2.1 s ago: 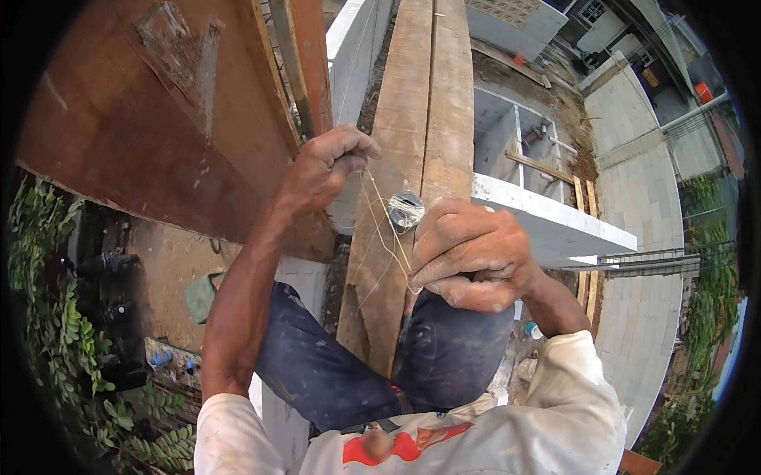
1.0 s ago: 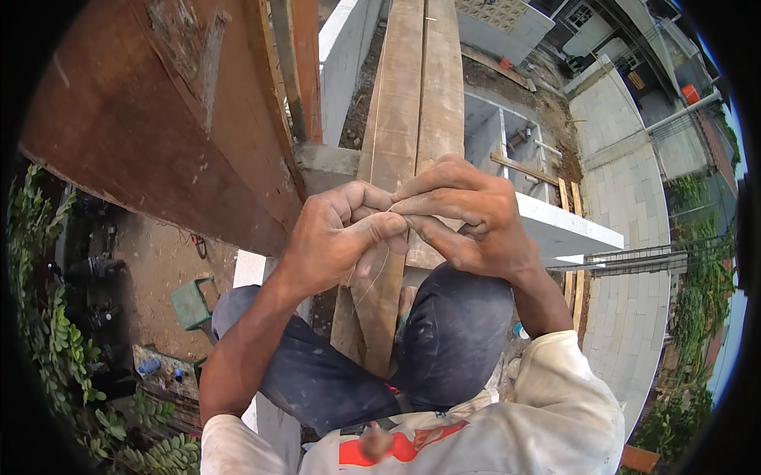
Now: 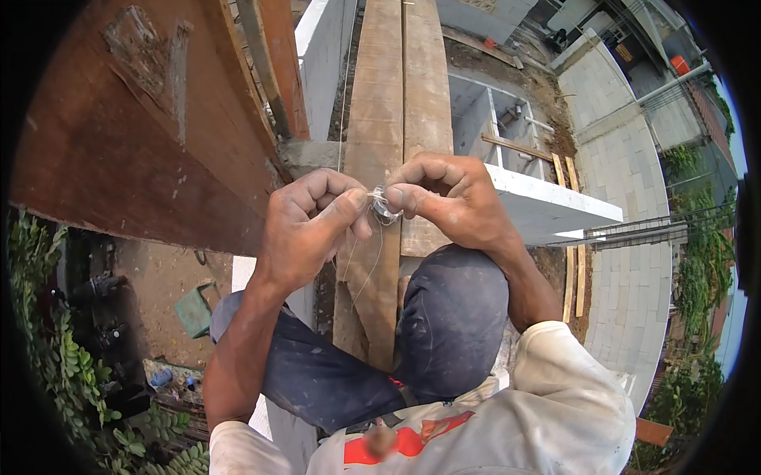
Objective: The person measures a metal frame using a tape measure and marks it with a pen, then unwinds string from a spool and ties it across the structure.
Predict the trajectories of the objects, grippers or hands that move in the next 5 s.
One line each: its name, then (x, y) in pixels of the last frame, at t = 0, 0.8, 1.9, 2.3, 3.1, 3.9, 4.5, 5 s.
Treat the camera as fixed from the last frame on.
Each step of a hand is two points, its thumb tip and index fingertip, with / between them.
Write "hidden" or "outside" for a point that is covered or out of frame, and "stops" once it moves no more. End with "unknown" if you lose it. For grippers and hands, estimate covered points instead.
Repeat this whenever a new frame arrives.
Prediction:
thin white string line: (377, 194) (370, 195) (349, 156) (348, 158) (345, 159) (367, 177) (304, 228) (299, 252)
left hand: (358, 190)/(363, 198) (359, 191)/(359, 198) (340, 161)/(355, 171) (342, 158)/(352, 162) (349, 171)/(352, 177) (339, 165)/(351, 174) (289, 271)/(301, 266) (267, 329)/(271, 315)
right hand: (395, 194)/(391, 195) (388, 203)/(381, 188) (370, 186)/(364, 170) (371, 178)/(375, 166) (373, 174)/(366, 159) (394, 180)/(389, 170) (328, 137)/(299, 149) (308, 122)/(285, 135)

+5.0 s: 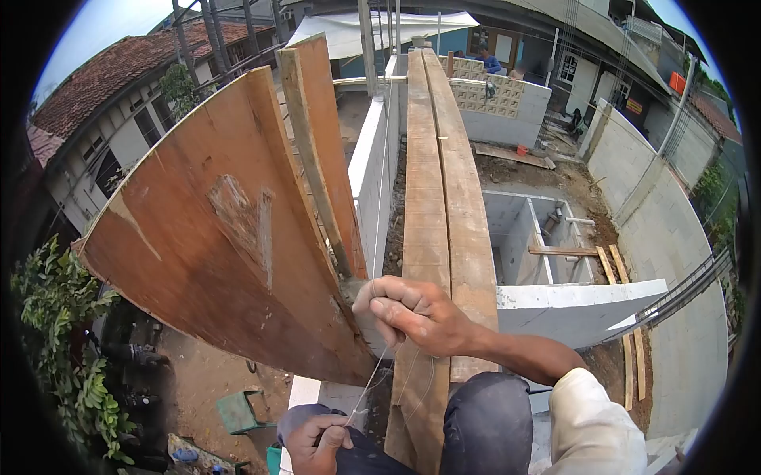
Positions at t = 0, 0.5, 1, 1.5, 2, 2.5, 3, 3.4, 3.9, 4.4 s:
thin white string line: (367, 382) (110, 235) (37, 186) (135, 63) (139, 79) (142, 95) (158, 293) (184, 383) (245, 394) (265, 405)
left hand: (336, 432)/(339, 423) (139, 434)/(144, 425) unknown
right hand: (375, 303)/(359, 308) (142, 49)/(138, 73) (99, 73)/(115, 101) (288, 9)/(290, 11) (276, 26)/(277, 23) (271, 32)/(277, 27) (273, 37)/(274, 33) (272, 43)/(274, 40) (270, 52)/(271, 48) (274, 50)/(273, 45)

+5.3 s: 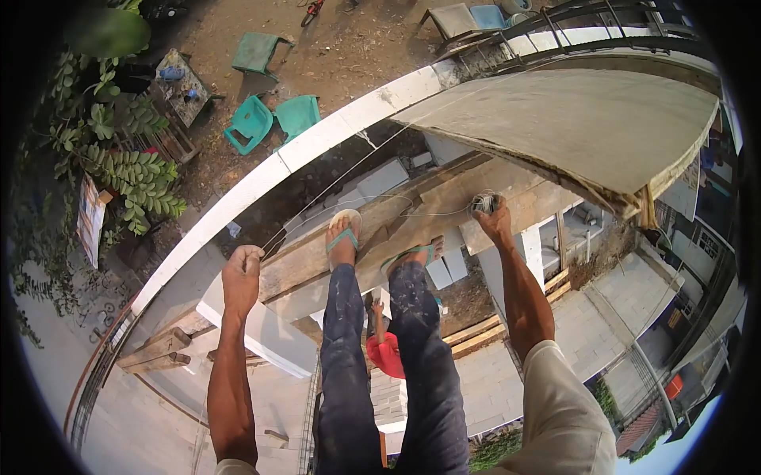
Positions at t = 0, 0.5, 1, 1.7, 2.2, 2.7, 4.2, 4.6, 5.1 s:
spool wound with white string: (484, 204) outside outside outside outside outside (183, 466) (175, 461) (156, 455)
thin white string line: (315, 199) (230, 373) outside outside outside outside (143, 445) (143, 448) (132, 441)
left hand: (255, 257)/(261, 256) (206, 404)/(210, 397) outside outside outside outside (182, 468)/(182, 463) (176, 463)/(175, 458) (157, 459)/(157, 455)
right hand: (473, 214)/(487, 198) outside/(312, 450) outside outside outside outside (119, 426)/(120, 427) (109, 419)/(110, 421) (104, 417)/(104, 418)

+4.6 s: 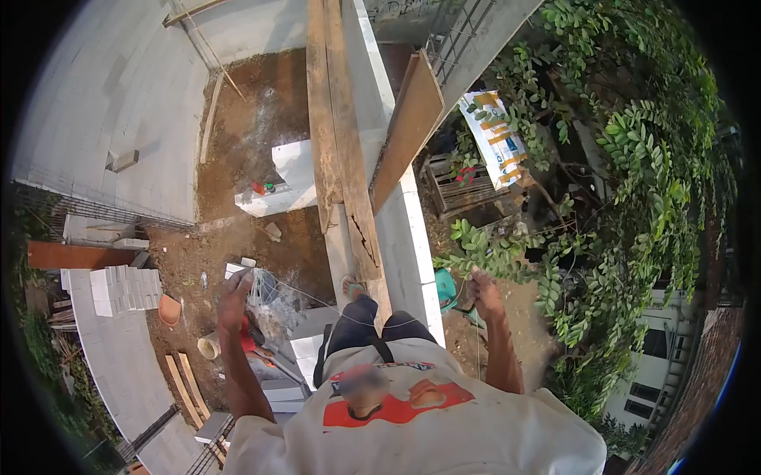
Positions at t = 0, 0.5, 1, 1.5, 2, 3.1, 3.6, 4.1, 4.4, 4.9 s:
spool wound with white string: (260, 286) (253, 147) (281, 32) outside outside outside outside outside outside (378, 10)
thin white string line: (386, 325) (360, 164) (358, 51) (354, 16) outside outside (399, 8) (404, 7) (401, 11) (403, 21)
left hand: (249, 276)/(256, 271) (241, 132)/(249, 133) (272, 25)/(282, 27) outside outside outside outside outside outside (384, 12)/(384, 12)
right hand: (475, 268)/(473, 281) (463, 162)/(467, 176) (441, 70)/(440, 73) (441, 71)/(442, 71) (448, 70)/(450, 69) (408, 45)/(427, 48) stops

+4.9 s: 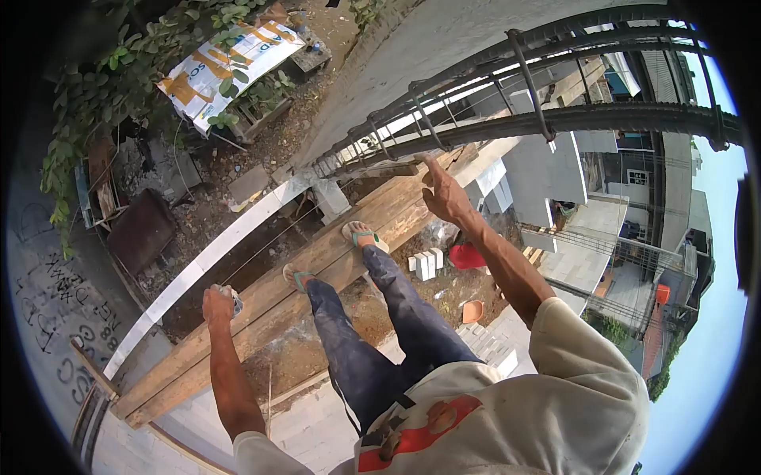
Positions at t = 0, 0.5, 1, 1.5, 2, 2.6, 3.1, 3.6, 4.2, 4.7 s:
spool wound with white string: (230, 302) (238, 278) (240, 269) (234, 264) (230, 268) (227, 260) (163, 292) (206, 386) outside outside
thin white string line: (279, 235) (274, 225) (274, 227) (270, 227) (263, 229) (257, 225) (213, 274) (204, 366) (226, 463) (195, 471)
left hand: (228, 288)/(218, 290) (236, 266)/(229, 270) (238, 257)/(232, 261) (232, 253)/(226, 257) (227, 256)/(220, 256) (225, 251)/(222, 250) (152, 300)/(159, 290) (199, 395)/(200, 382) outside outside
right hand: (428, 191)/(420, 157) (424, 187)/(419, 154) (417, 188)/(412, 156) (423, 187)/(417, 156) (426, 182)/(419, 156) (416, 187)/(415, 151) (312, 277)/(291, 248) (212, 360)/(219, 355) (178, 410)/(184, 406) (148, 421)/(152, 417)

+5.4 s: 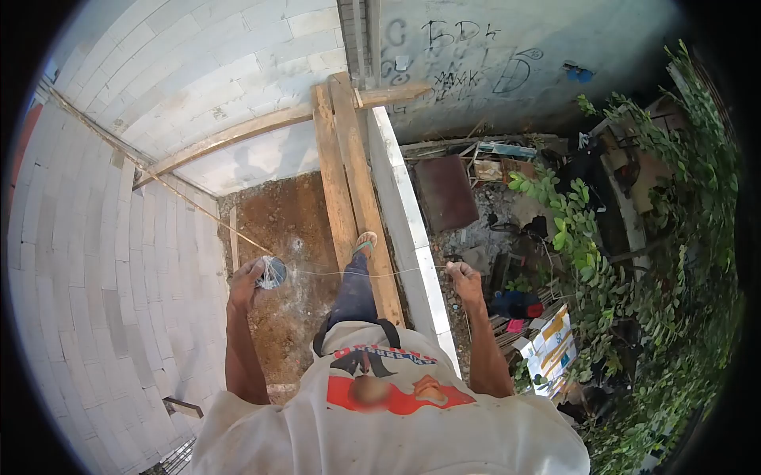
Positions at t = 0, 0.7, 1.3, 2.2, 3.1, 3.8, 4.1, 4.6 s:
spool wound with white string: (270, 272) (242, 113) (248, 64) (244, 37) (339, 38) (369, 45) stops
thin white string line: (369, 275) (324, 99) (326, 42) (313, 5) (358, 39) (379, 68) (379, 78) (379, 81)
left hand: (261, 261)/(269, 261) (237, 102)/(242, 107) (243, 58)/(247, 62) (240, 33)/(242, 37) (338, 35)/(340, 37) (355, 43)/(355, 45) (356, 48)/(357, 48) (361, 50)/(362, 49)
right hand: (448, 265)/(448, 274) (418, 105)/(418, 115) (401, 44)/(401, 50) outside (344, 36)/(349, 39) (366, 47)/(375, 46) stops

